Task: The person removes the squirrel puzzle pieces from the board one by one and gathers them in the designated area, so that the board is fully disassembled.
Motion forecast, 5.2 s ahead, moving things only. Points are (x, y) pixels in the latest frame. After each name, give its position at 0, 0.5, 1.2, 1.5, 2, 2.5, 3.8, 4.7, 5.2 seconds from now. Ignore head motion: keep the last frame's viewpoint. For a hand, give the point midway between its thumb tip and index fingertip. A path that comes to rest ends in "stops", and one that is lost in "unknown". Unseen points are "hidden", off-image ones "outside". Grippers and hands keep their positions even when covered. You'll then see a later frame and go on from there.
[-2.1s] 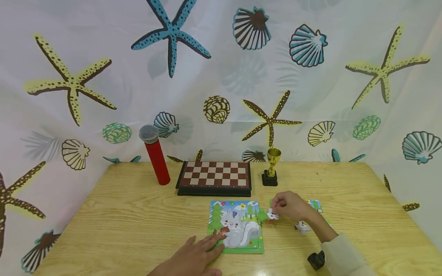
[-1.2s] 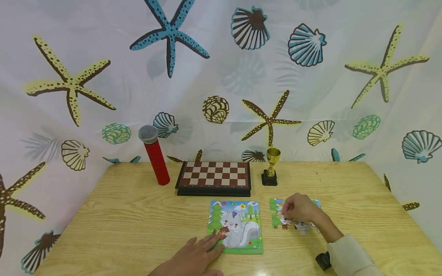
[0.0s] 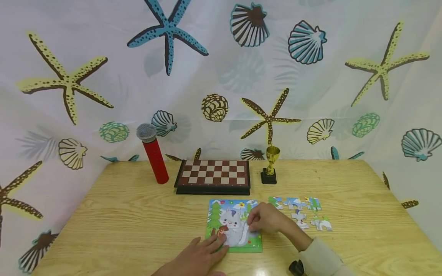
corner puzzle piece with grass and tail base: (253, 241) (252, 239) (254, 234) (268, 233) (294, 233) (317, 236) (329, 245) stops
right hand: (235, 218) (235, 218) (241, 212) (252, 211) (274, 211) (292, 214) (272, 212) (228, 224) (226, 225)

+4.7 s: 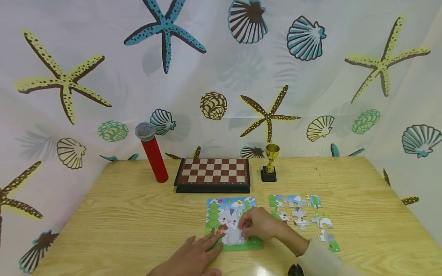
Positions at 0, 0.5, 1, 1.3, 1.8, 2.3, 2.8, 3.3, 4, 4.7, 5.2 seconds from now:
puzzle piece with gray squirrel belly: (233, 238) (232, 238) (232, 238) (235, 237) (261, 227) (287, 230) (301, 239) (304, 241) stops
left hand: (213, 246) (211, 246) (211, 247) (211, 246) (212, 246) (212, 246) (212, 245) (212, 245) (212, 246) (201, 241) (199, 243)
right hand: (228, 222) (225, 223) (224, 221) (227, 220) (250, 210) (272, 213) (285, 220) (287, 224) (269, 217) (223, 214) (210, 218)

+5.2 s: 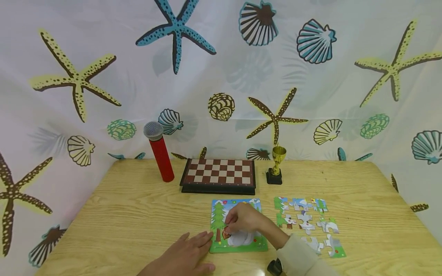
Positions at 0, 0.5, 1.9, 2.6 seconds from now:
corner puzzle piece with tree trunk: (220, 239) (220, 239) (257, 234) (285, 240)
right hand: (215, 219) (213, 221) (243, 214) (266, 220)

